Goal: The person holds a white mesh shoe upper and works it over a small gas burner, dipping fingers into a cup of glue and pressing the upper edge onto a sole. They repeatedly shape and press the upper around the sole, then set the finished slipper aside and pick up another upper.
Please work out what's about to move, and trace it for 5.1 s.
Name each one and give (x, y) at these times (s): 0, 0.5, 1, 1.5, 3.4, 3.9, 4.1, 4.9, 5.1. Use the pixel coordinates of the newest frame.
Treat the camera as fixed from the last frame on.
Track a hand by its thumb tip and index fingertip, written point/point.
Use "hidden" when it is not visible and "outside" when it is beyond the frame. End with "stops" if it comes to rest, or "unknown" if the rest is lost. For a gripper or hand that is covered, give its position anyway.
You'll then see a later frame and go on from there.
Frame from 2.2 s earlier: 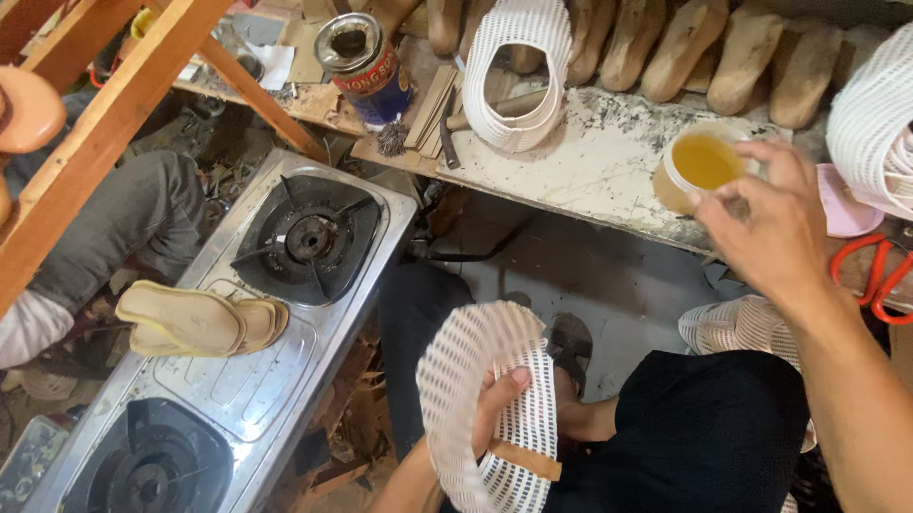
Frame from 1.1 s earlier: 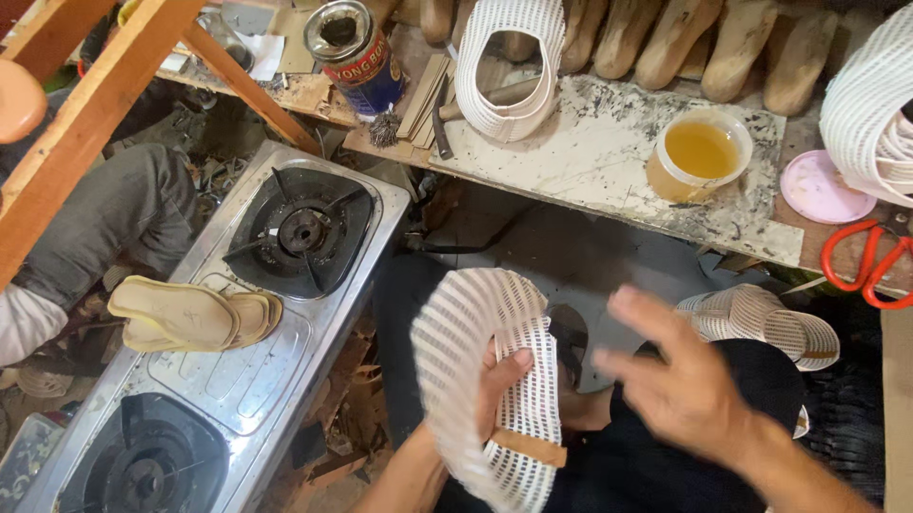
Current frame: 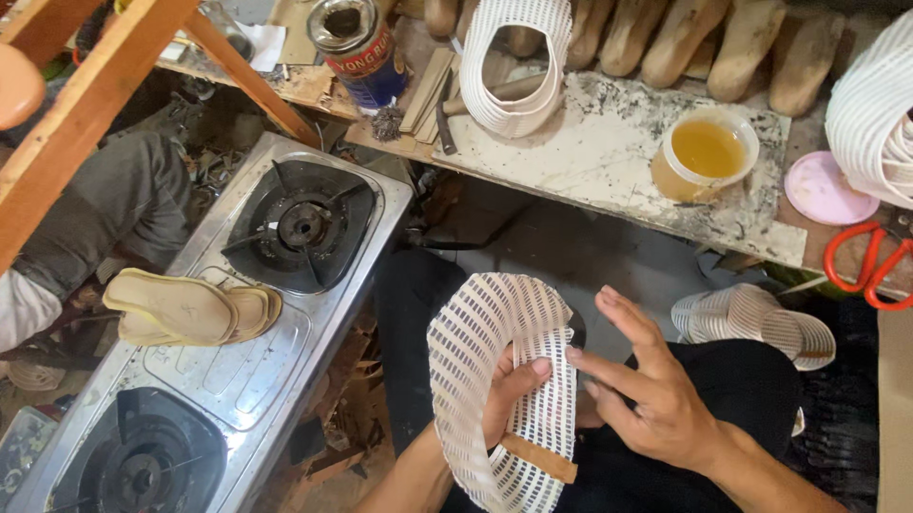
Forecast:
white mesh shoe upper with brown tab: (492, 378) (465, 371) (482, 368) (446, 379) (818, 374) outside outside outside outside
left hand: (545, 357)/(558, 358) (530, 348)/(547, 356) (529, 349)/(546, 353) (525, 344)/(549, 345) (688, 450)/(759, 424) (437, 343)/(437, 325) (447, 335)/(446, 321) (461, 341)/(458, 328) (451, 337)/(450, 325)
right hand: (603, 378)/(581, 349) (591, 424)/(570, 414) (596, 437)/(578, 440) (558, 442)/(606, 353) (851, 447)/(872, 414) outside outside outside outside

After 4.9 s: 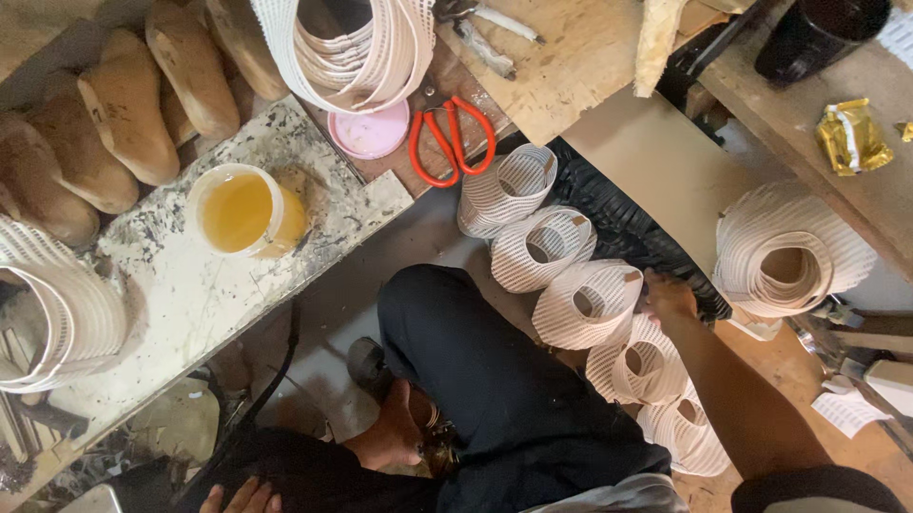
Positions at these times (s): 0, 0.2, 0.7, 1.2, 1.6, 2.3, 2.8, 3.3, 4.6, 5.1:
white mesh shoe upper with brown tab: (588, 302) (587, 300) (570, 280) (563, 264) (563, 264) hidden hidden hidden hidden hidden
white mesh shoe upper with brown tab: (50, 306) (50, 306) (50, 306) outside (96, 389) outside outside outside outside outside
left hand: (295, 459)/(280, 455) (288, 464)/(276, 459) (243, 398)/(215, 374) (59, 300)/(46, 299) (151, 416)/(135, 423) (314, 487)/(275, 492) (260, 495)/(274, 457) (278, 474)/(293, 445) (246, 496)/(271, 456) outside/(188, 471)
right hand: (634, 269)/(636, 294) (605, 288)/(622, 287) (559, 258)/(563, 244) (561, 208)/(565, 189) (541, 193)/(538, 168) (264, 202)/(242, 146) (268, 283)/(272, 272) (354, 423)/(300, 406) (227, 208)/(209, 169) unknown

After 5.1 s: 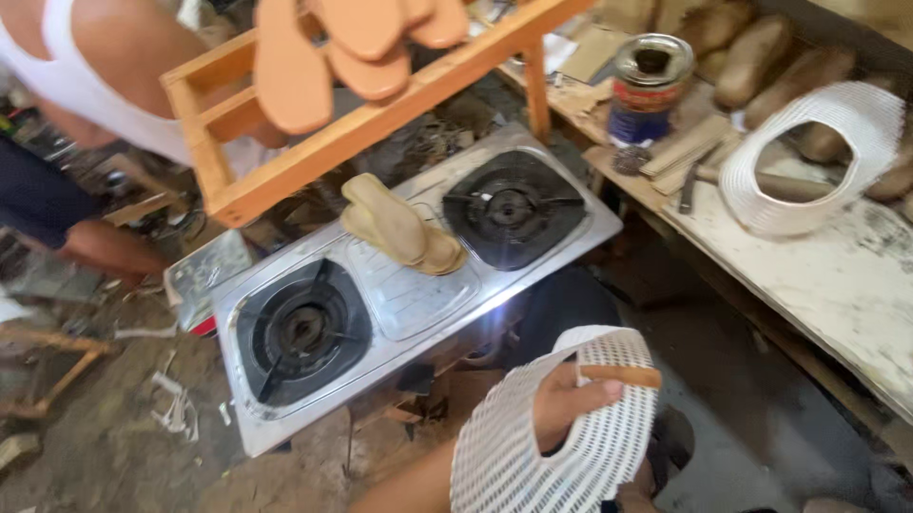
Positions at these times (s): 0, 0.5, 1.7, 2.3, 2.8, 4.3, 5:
white mesh shoe upper with brown tab: (556, 425) (599, 452) (658, 512) (617, 507) (592, 476) (616, 494) outside
left hand: (619, 387)/(644, 383) (641, 398)/(658, 395) (697, 466)/(720, 440) (669, 462)/(691, 473) (668, 464)/(677, 475) (669, 450)/(698, 474) (695, 482)/(698, 481)

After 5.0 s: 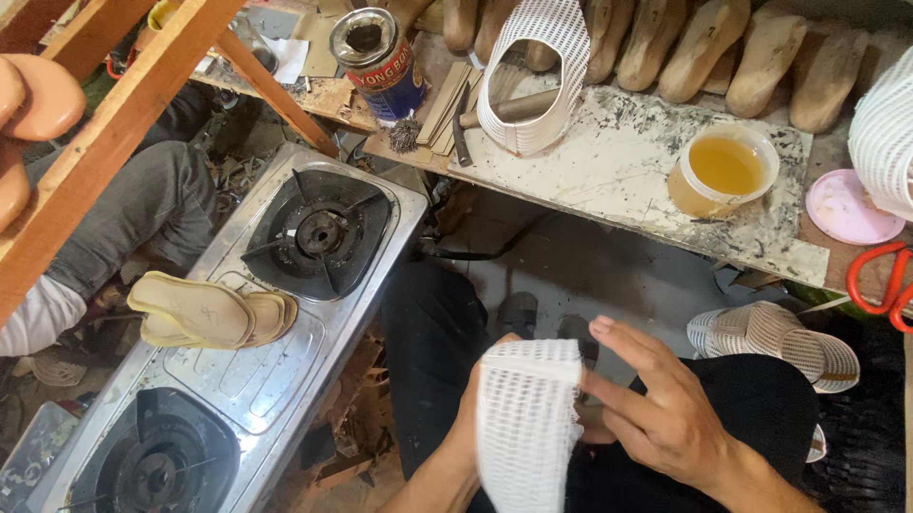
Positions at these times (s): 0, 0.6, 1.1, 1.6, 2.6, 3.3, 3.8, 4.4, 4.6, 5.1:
white mesh shoe upper with brown tab: (528, 420) (509, 422) (489, 422) (477, 416) (483, 416) (501, 418) (521, 426) (492, 421) (489, 417) (505, 446)
left hand: (542, 370)/(546, 367) (513, 359)/(539, 345) (541, 387)/(564, 394) (527, 380)/(543, 391) (531, 376)/(546, 383) (553, 374)/(573, 378) (560, 387)/(581, 393) (532, 362)/(551, 364) (518, 350)/(536, 346) (566, 403)/(580, 408)
right hand: (610, 394)/(586, 368) (583, 418)/(583, 365) (584, 415)/(581, 345) (661, 265)/(688, 227) (716, 216)/(741, 195) (605, 421)/(585, 382) (602, 416)/(583, 381) (608, 437)/(586, 413) (601, 437)/(595, 393) (599, 417)/(595, 360)

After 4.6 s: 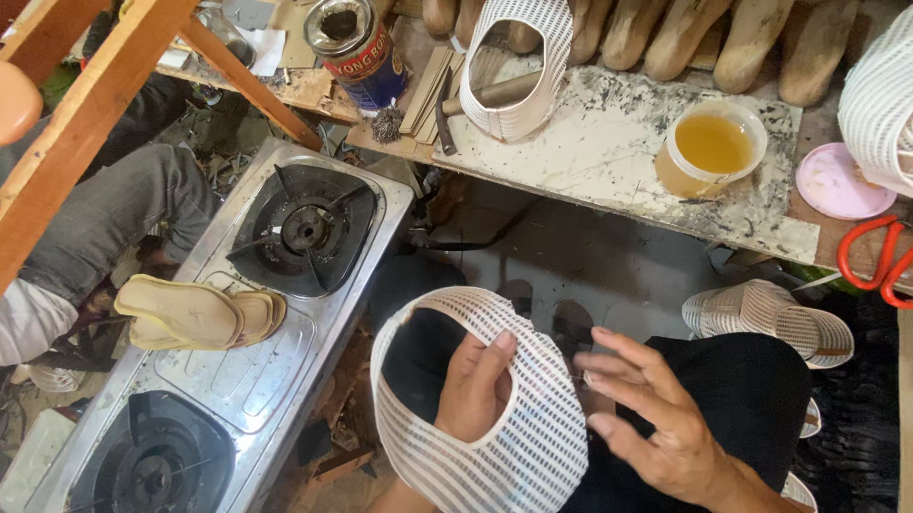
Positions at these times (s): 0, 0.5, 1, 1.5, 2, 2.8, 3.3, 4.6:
white mesh shoe upper with brown tab: (479, 406) (497, 434) (489, 420) (481, 421) (478, 423) (476, 418) (489, 423) (483, 424)
left hand: (507, 337)/(526, 333) (557, 389)/(571, 394) (536, 370)/(549, 377) (528, 363)/(544, 376) (528, 375)/(543, 386) (528, 373)/(545, 385) (542, 387)/(557, 390) (536, 375)/(551, 393)
right hand: (593, 421)/(585, 377) (590, 402)/(585, 344) (622, 346)/(628, 303) (665, 288)/(678, 247) (677, 209)/(706, 160) (665, 247)/(677, 233) (608, 378)/(592, 335) (650, 292)/(653, 254)

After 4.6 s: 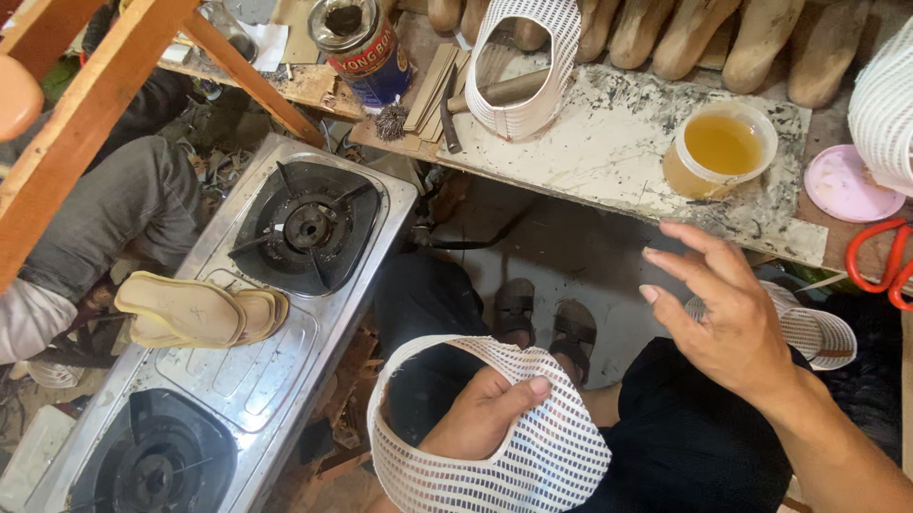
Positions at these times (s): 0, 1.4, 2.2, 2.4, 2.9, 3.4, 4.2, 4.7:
left hand: (543, 378)/(559, 397) (530, 385)/(546, 397) (564, 410)/(587, 412) (563, 416)/(583, 420) (558, 412)/(577, 418) (550, 396)/(567, 404) (544, 374)/(566, 376) (546, 377)/(566, 382)
right hand: (659, 295)/(663, 257) (687, 202)/(715, 165) (597, 412)/(569, 379) (598, 409)/(566, 381) (613, 412)/(578, 392) (614, 423)/(588, 404) (608, 422)/(594, 380) (600, 434)/(591, 388)

